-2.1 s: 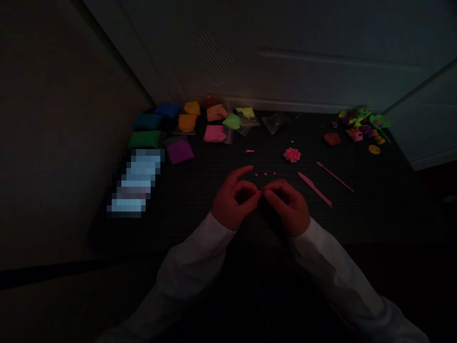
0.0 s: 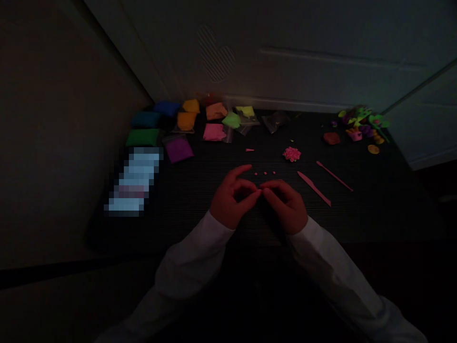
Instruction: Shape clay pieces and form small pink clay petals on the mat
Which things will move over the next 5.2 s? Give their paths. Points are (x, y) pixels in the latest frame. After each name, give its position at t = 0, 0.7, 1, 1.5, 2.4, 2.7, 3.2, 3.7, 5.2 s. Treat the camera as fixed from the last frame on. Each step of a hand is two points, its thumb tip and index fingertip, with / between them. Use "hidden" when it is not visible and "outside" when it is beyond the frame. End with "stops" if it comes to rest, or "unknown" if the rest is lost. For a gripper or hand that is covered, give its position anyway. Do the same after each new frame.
left hand: (261, 195)/(251, 167) (253, 188)/(243, 167) (257, 194)/(255, 174) (251, 194)/(258, 178) (248, 197)/(257, 189) (250, 197)/(258, 187) stops
right hand: (266, 192)/(261, 189) (268, 192)/(262, 188) (283, 184)/(279, 181) (273, 194)/(265, 186) (268, 201)/(260, 188) (268, 200)/(260, 188) (268, 202)/(260, 189) (267, 202)/(260, 189) (264, 218)/(267, 217)

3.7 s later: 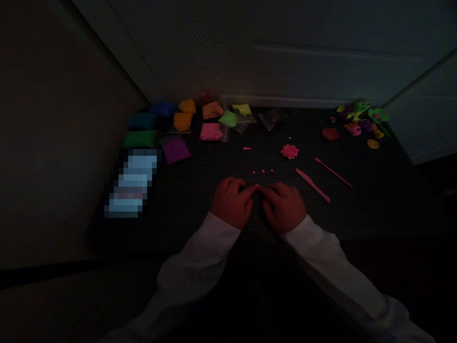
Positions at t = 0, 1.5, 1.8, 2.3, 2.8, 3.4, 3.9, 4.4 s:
right hand: (265, 200)/(258, 187) (262, 217)/(265, 216) (263, 216)/(262, 217) (266, 213)/(266, 214) (271, 212)/(272, 208) unknown

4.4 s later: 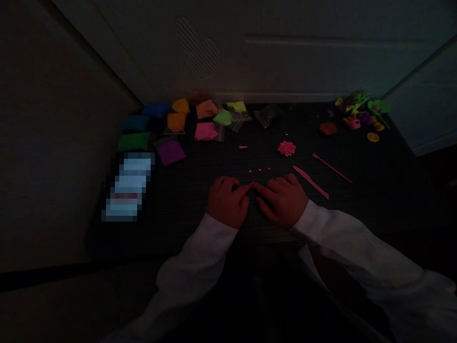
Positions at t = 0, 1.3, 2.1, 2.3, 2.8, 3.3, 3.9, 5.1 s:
right hand: (259, 201)/(253, 185) (261, 201)/(253, 188) (262, 199)/(260, 195) (262, 199)/(259, 195) (261, 199)/(254, 188) stops

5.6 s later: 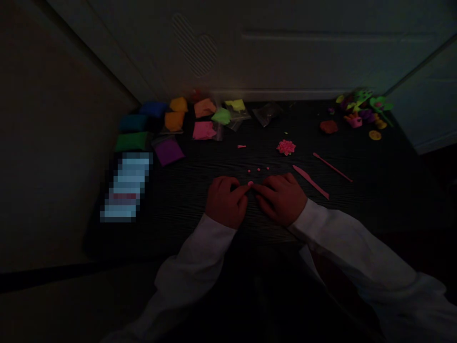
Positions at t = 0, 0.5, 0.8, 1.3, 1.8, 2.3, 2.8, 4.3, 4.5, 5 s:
right hand: (260, 199)/(251, 185) (259, 199)/(251, 184) (259, 198)/(251, 184) (259, 198)/(251, 185) (259, 197)/(253, 183) (258, 198)/(252, 182) (258, 198)/(252, 184) (263, 191)/(260, 183) stops

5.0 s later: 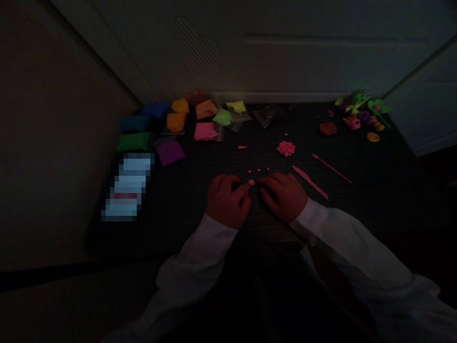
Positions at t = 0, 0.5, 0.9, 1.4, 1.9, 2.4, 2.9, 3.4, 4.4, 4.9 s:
small pink clay piece: (249, 171) (249, 171) (249, 171) (248, 172) (261, 182) (262, 185) (264, 183) stops
left hand: (247, 194)/(252, 182) (245, 192)/(248, 180) (242, 192)/(245, 182) (240, 191)/(243, 180) (239, 191)/(243, 181) (241, 191)/(244, 182) (241, 191)/(244, 182) (242, 191)/(245, 183) stops
right hand: (263, 192)/(257, 182) (259, 187)/(255, 177) (256, 187)/(253, 181) (252, 174)/(249, 168) (264, 185)/(264, 180) (265, 188)/(264, 181) (270, 195)/(264, 183) (269, 197)/(264, 185) (270, 195)/(265, 184) (270, 191)/(268, 187)

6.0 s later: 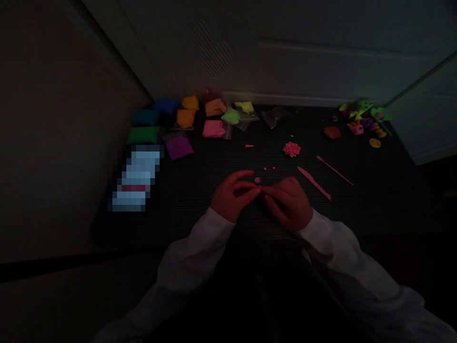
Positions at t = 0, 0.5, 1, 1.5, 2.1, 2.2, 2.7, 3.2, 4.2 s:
small pink clay piece: (261, 189) (256, 189) (262, 192) (262, 193) (272, 185) (273, 184) (274, 184) (275, 184) (273, 180)
left hand: (260, 191)/(254, 174) (257, 191)/(250, 173) (260, 194)/(259, 185) (262, 196)/(260, 181) (257, 191)/(256, 178) (255, 190)/(254, 178) (253, 187)/(253, 179) (252, 187)/(254, 180) (254, 192)/(258, 182)
right hand: (269, 201)/(259, 189) (274, 196)/(265, 187) (268, 198)/(263, 191) (268, 198)/(264, 192) (276, 185)/(276, 183) (277, 184)/(276, 182) (279, 182)/(277, 179) (286, 189)/(277, 178) (277, 199)/(273, 179)

